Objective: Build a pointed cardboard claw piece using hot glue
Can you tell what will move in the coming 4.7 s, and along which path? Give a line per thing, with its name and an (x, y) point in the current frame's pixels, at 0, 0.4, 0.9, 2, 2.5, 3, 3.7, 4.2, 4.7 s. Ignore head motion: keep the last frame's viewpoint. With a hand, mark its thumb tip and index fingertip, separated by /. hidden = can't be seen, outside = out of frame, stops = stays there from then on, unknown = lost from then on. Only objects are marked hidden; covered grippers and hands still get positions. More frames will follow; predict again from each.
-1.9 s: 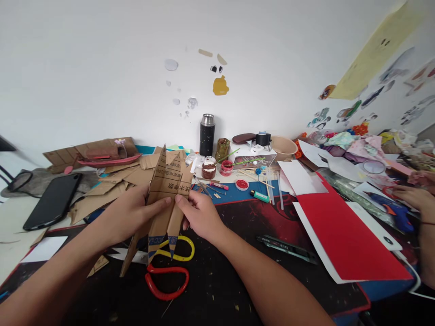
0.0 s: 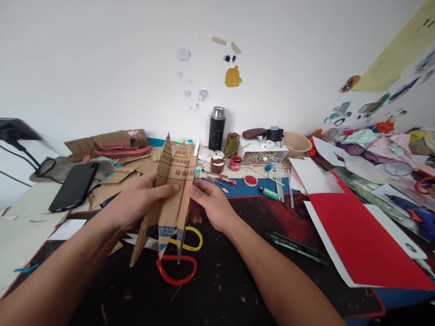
pointed brown cardboard piece: (171, 193) (174, 196) (175, 198) (177, 198) (174, 200) (175, 197) (176, 200) stops
left hand: (186, 190)/(183, 181) (191, 189)/(189, 185) (192, 191)/(191, 186) (192, 193)/(190, 187) (192, 189)/(189, 184) (169, 163)/(189, 177) (178, 166)/(193, 183) unknown
right hand: (185, 185)/(188, 196) (185, 187)/(191, 195) (183, 189)/(191, 196) (185, 189)/(193, 196) (185, 187)/(192, 195) (190, 185)/(189, 196) (184, 193)/(186, 196) (182, 197)/(183, 196) (181, 197)/(184, 195)

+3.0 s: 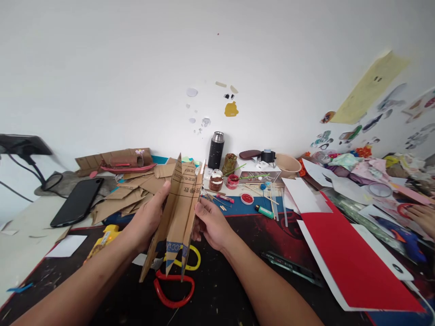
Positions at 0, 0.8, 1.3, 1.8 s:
left hand: (175, 182)/(191, 195) (184, 185)/(195, 200) unknown
right hand: (193, 202)/(190, 213) (188, 210)/(188, 213) (186, 213)/(185, 212) (185, 214)/(185, 212)

